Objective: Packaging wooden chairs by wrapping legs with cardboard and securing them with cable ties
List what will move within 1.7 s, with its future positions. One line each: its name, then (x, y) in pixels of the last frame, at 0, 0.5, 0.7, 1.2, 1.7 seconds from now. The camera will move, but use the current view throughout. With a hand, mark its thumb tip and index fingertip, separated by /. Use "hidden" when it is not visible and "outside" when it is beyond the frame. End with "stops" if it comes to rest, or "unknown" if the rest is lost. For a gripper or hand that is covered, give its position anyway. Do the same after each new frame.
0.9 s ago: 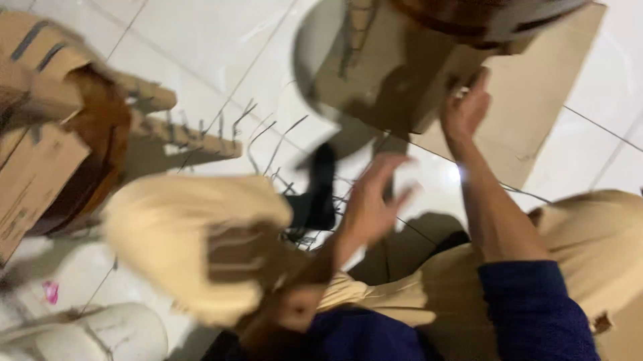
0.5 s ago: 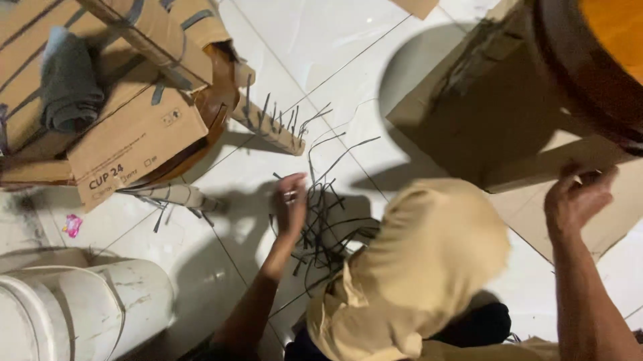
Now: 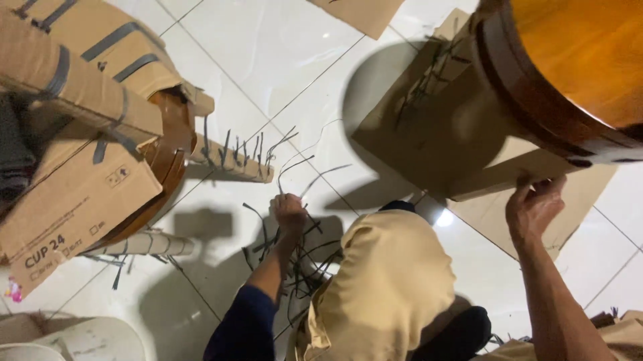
black tie strip: (286, 199) (265, 202) (286, 212) (406, 186) (446, 152)
left hand: (294, 199)/(298, 203) (275, 196)/(272, 192) (286, 211)/(283, 208) (399, 184)/(395, 183) (447, 164)/(457, 153)
right hand: (531, 174)/(547, 171) (544, 195)/(565, 189) (548, 205)/(563, 200) (549, 207)/(559, 201) (548, 205)/(565, 196)

